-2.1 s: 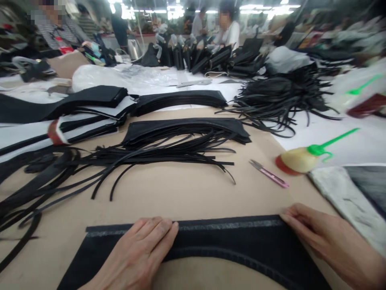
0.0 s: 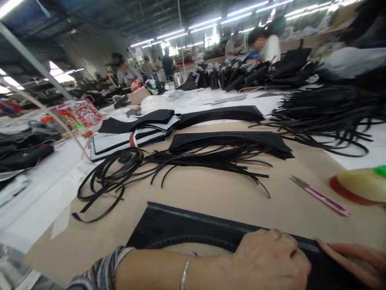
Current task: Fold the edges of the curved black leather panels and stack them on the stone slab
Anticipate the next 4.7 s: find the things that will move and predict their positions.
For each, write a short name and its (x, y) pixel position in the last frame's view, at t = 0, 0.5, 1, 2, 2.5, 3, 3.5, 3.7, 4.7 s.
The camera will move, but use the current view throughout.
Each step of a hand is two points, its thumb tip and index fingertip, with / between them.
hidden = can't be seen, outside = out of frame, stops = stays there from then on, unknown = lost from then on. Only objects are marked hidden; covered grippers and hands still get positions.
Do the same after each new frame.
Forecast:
curved black leather panel: (226, 234) (231, 237) (207, 231) (200, 227) (202, 229) (207, 245) stops
thin black strip: (228, 222) (232, 223) (207, 217) hidden hidden hidden hidden hidden hidden
left hand: (302, 276)/(299, 262) (177, 230)/(191, 215) (155, 215)/(169, 209) (149, 205)/(156, 201) (139, 211)/(153, 205) (148, 216)/(156, 211) (144, 211)/(150, 215) (144, 211)/(150, 214) (144, 216)/(150, 223)

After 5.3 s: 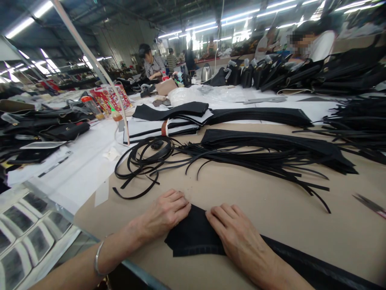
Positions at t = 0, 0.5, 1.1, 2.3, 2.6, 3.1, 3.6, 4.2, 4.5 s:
curved black leather panel: (259, 251) (261, 253) (272, 255) (272, 256) (273, 256) (279, 257) (296, 266) (303, 268) (299, 264)
left hand: (187, 211)/(191, 210) (197, 220)/(209, 217) (194, 218)/(213, 217) (228, 236)/(251, 230) (231, 239)/(254, 234) (248, 244)/(271, 242) (262, 255)/(291, 252) (294, 266)/(321, 259) (290, 266)/(321, 261)
right hand: (221, 224)/(207, 219) (217, 224)/(208, 221) (236, 230)/(230, 231) (256, 243)/(248, 236) (284, 254)/(276, 251) (289, 261)/(281, 252) (333, 277)/(327, 279) (349, 286)/(332, 276) (370, 289)/outside

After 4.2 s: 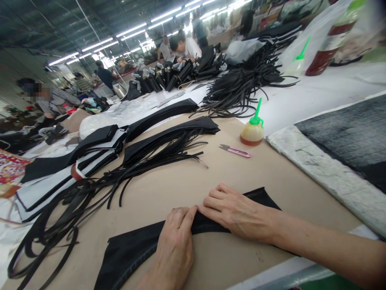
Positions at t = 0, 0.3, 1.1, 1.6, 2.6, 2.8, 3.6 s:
curved black leather panel: (187, 223) (187, 222) (188, 222) (192, 222) (197, 223) stops
left hand: (184, 225)/(197, 207) (185, 227)/(199, 208) (196, 220)/(212, 205) (207, 221)/(220, 203) (226, 211)/(239, 196) (229, 212)/(243, 198) (229, 214)/(247, 197)
right hand: (209, 213)/(204, 213) (220, 205)/(222, 211) (225, 213)/(219, 211) (245, 199)/(238, 200) (261, 194)/(246, 195) (264, 195)/(253, 196) (291, 200)/(258, 188)

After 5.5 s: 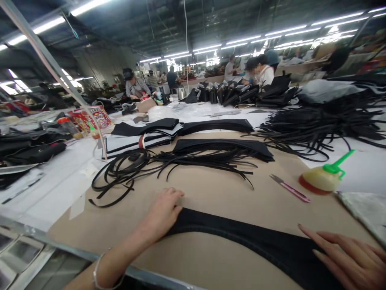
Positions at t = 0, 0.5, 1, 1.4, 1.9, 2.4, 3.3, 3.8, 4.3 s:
curved black leather panel: (223, 226) (213, 225) (215, 226) (215, 228) (217, 227) (206, 180) (219, 145) (243, 144) (243, 144)
left hand: (179, 207)/(187, 198) (177, 221)/(186, 211) (191, 221)/(204, 214) (192, 213)/(200, 212) (163, 218)/(166, 214) (170, 173)/(168, 171) (188, 140)/(187, 135) unknown

